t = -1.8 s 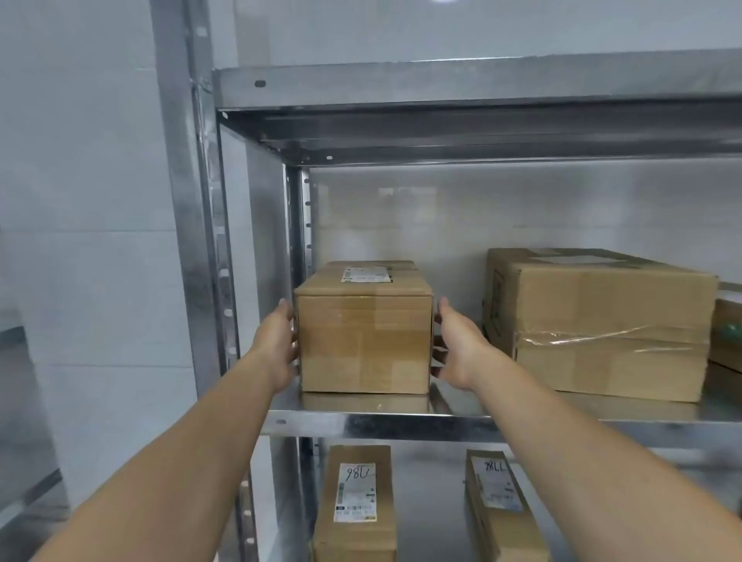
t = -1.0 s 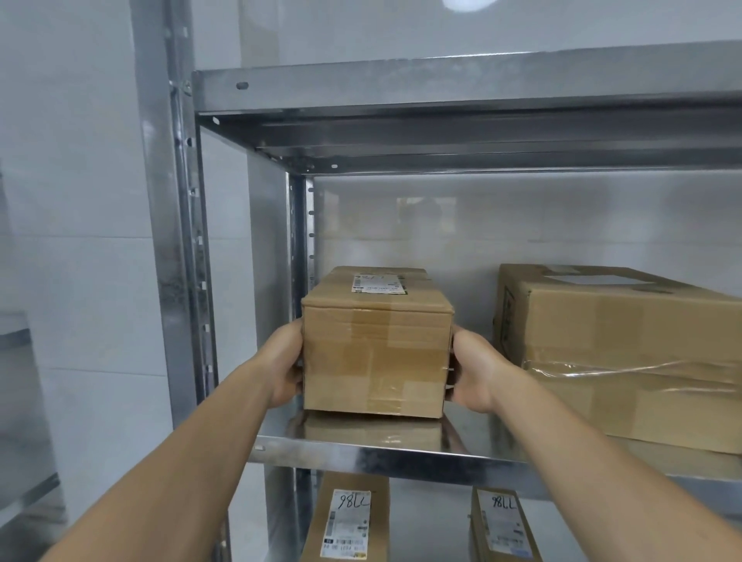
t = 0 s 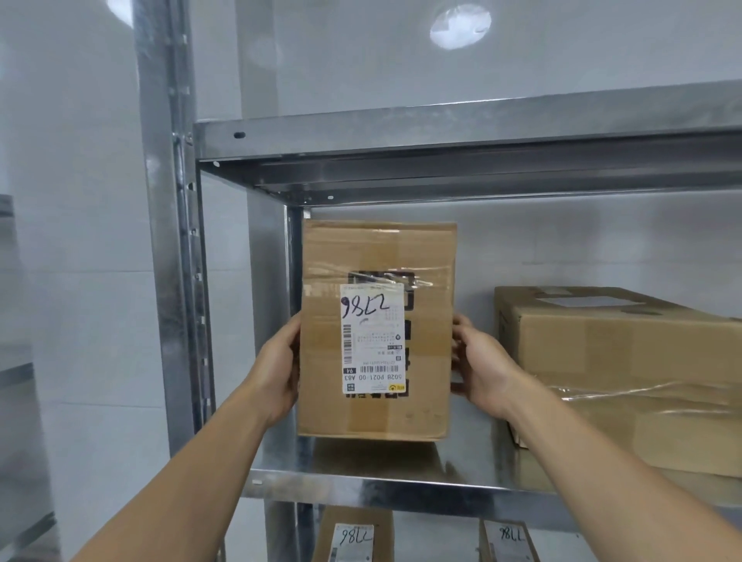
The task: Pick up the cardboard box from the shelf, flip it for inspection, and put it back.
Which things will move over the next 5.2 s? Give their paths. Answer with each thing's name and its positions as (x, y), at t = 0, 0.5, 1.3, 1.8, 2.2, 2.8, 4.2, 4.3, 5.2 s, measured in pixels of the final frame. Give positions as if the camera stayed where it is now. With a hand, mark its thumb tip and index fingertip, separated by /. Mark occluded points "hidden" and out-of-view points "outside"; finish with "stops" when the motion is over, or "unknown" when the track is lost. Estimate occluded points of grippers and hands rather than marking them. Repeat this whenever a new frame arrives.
small taped cardboard box with shipping label: (376, 330) (375, 338) (375, 330) (370, 357) (372, 361) (378, 351) (375, 362) (373, 360) (376, 321)
left hand: (311, 312)/(338, 316) (303, 326)/(322, 321) (301, 318)/(327, 331) (297, 322)/(316, 340) (297, 328)/(317, 346) (267, 295)/(289, 305) (302, 271)/(343, 302) (303, 270)/(342, 300) (300, 281)/(336, 294)
right hand: (444, 322)/(429, 313) (443, 328)/(430, 317) (442, 299)/(426, 320) (429, 297)/(407, 321) (427, 303)/(418, 321) (450, 323)/(432, 334) (418, 348)/(407, 367) (421, 352)/(405, 363) (425, 329)/(407, 326)

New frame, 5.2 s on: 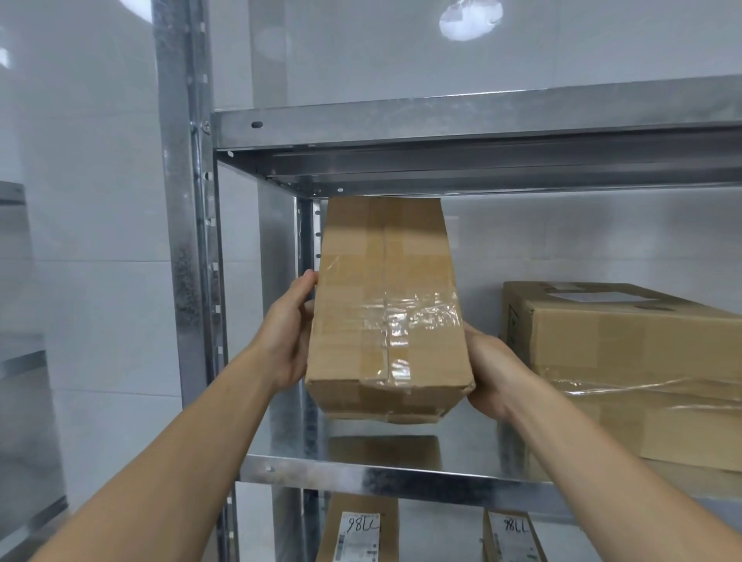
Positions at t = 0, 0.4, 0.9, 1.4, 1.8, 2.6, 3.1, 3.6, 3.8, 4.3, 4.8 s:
small taped cardboard box with shipping label: (388, 313) (387, 325) (386, 330) (382, 316) (381, 307) (375, 334) (407, 368) (396, 358) (391, 352) (381, 355) (390, 375)
left hand: (314, 272)/(349, 286) (323, 289)/(345, 290) (321, 294)/(345, 294) (311, 296)/(334, 299) (314, 286)/(336, 286) (307, 299)/(325, 298) (335, 323)/(356, 301) (308, 325)/(313, 334) (295, 324)/(292, 335) (310, 311)/(332, 327) (321, 306)/(337, 320)
right hand: (437, 321)/(419, 318) (443, 313)/(427, 309) (442, 324)/(427, 311) (450, 329)/(432, 306) (445, 308)/(423, 311) (439, 330)/(431, 317) (510, 294)/(439, 320) (473, 320)/(452, 328) (463, 333)/(443, 335) (453, 357)/(441, 327) (454, 332)/(434, 345)

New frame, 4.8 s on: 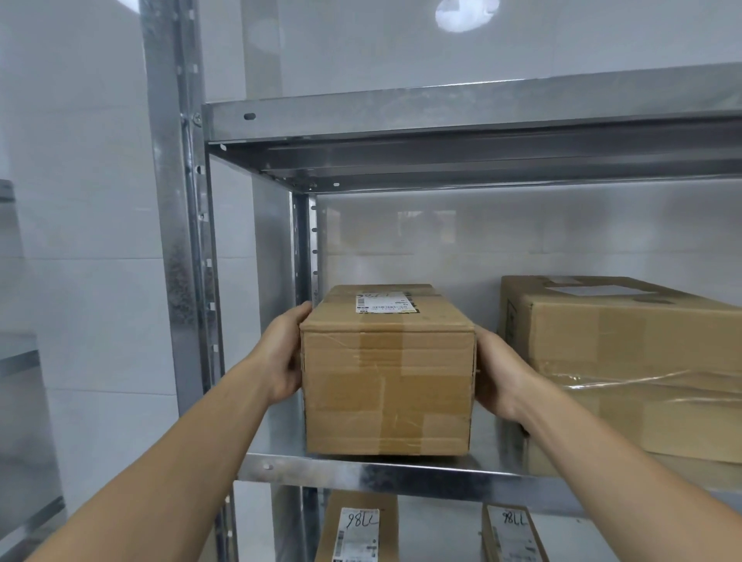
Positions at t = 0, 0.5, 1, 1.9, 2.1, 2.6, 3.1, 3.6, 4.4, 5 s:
small taped cardboard box with shipping label: (388, 371) (384, 382) (385, 385) (385, 382) (387, 354) (384, 327) (386, 348) stops
left hand: (318, 303)/(334, 316) (342, 311)/(343, 333) (343, 322)/(344, 337) (340, 318)/(345, 334) (338, 301)/(343, 313) (303, 273)/(316, 306) (310, 307)/(311, 327) (289, 239)/(302, 275) (336, 259)/(337, 261) (338, 255)/(338, 258)
right hand: (452, 327)/(432, 341) (419, 312)/(426, 339) (413, 321)/(421, 341) (414, 306)/(417, 333) (417, 282)/(416, 320) (469, 269)/(435, 294) (468, 300)/(443, 309) (472, 250)/(452, 284) (420, 262)/(425, 273) (423, 261)/(423, 267)

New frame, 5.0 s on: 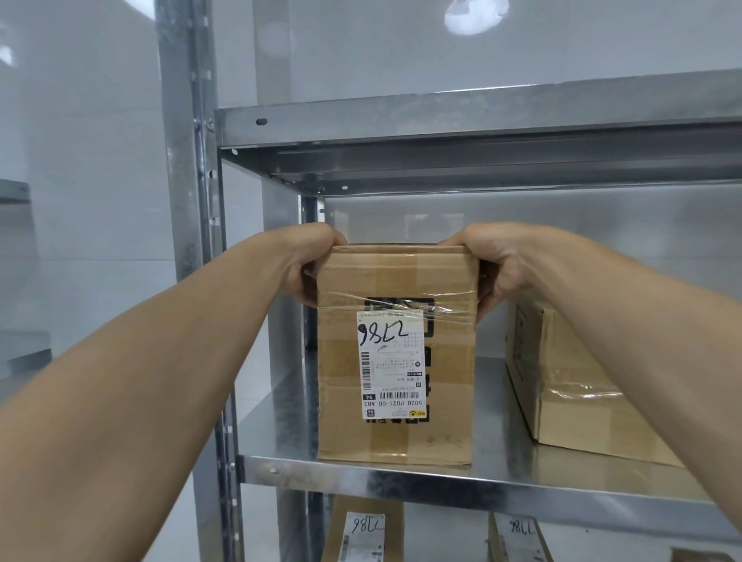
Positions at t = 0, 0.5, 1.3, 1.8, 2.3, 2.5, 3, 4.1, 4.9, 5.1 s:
small taped cardboard box with shipping label: (397, 353) (413, 342) (396, 327) (402, 350) (404, 372) (405, 372) (404, 375) (402, 346) (394, 367) (399, 372)
left hand: (348, 259)/(348, 262) (308, 298)/(313, 327) (304, 327)/(308, 332) (321, 302)/(321, 311) (336, 304)/(328, 313) (339, 305)/(326, 313) (337, 307)/(328, 319) (327, 292)/(328, 302) (296, 286)/(315, 317) (312, 302)/(321, 332)
right hand: (432, 266)/(432, 273) (471, 259)/(471, 260) (501, 297)/(481, 289) (516, 361)/(491, 363) (505, 357)/(485, 360) (493, 286)/(483, 328) (461, 315)/(471, 332) (465, 299)/(474, 314) (485, 281)/(470, 324) (468, 299)/(475, 333)

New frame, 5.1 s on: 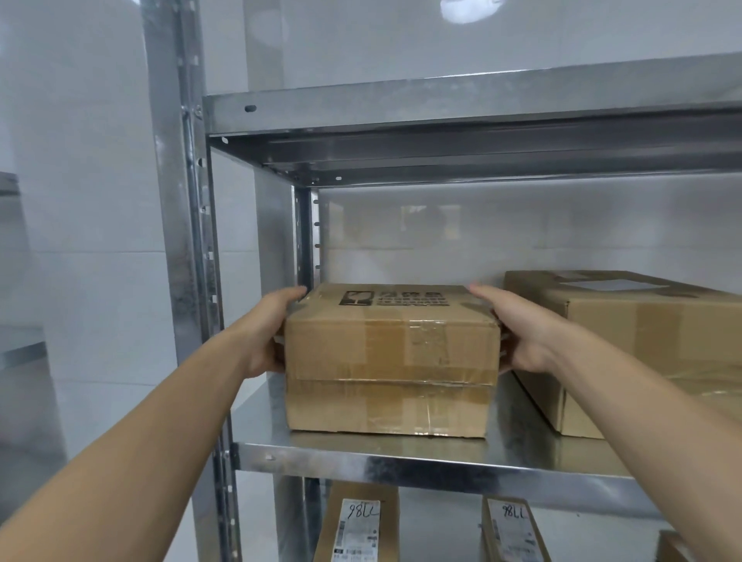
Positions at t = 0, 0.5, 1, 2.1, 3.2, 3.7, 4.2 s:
small taped cardboard box with shipping label: (392, 360) (392, 366) (392, 368) (393, 366) (388, 330) (388, 338) (381, 347)
left hand: (305, 291)/(314, 321) (318, 315)/(312, 324) (319, 320)/(314, 328) (317, 309)/(312, 326) (288, 290)/(288, 282) (327, 238)/(327, 241) (333, 240)/(330, 244)
right hand: (460, 287)/(467, 320) (444, 314)/(451, 329) (450, 323)/(457, 334) (452, 314)/(455, 329) (481, 329)/(463, 323) (451, 317)/(422, 354) (448, 314)/(438, 325)

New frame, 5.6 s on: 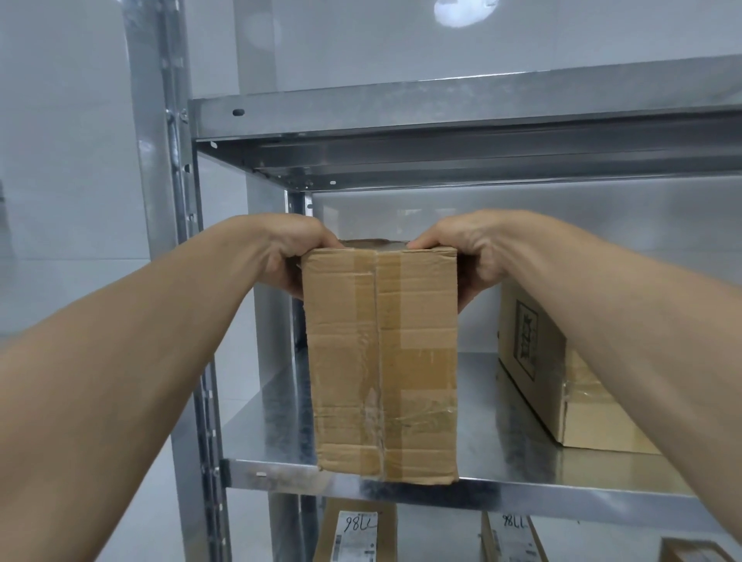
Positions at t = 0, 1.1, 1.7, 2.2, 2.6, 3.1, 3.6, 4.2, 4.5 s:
small taped cardboard box with shipping label: (381, 362) (378, 296) (385, 366) (387, 376) stops
left hand: (342, 266)/(347, 269) (319, 238)/(324, 277) (306, 304)/(322, 334) (311, 311)/(346, 321) (342, 280)/(339, 334) (355, 310)/(347, 326) (355, 313)/(346, 329) (354, 314)/(350, 329) (358, 299)/(347, 326)
right hand: (407, 267)/(410, 274) (449, 224)/(433, 249) (466, 284)/(430, 297) (467, 297)/(433, 313) (419, 284)/(422, 313) (415, 314)/(430, 323) (419, 318)/(432, 325) (419, 317)/(429, 326) (420, 304)/(431, 320)

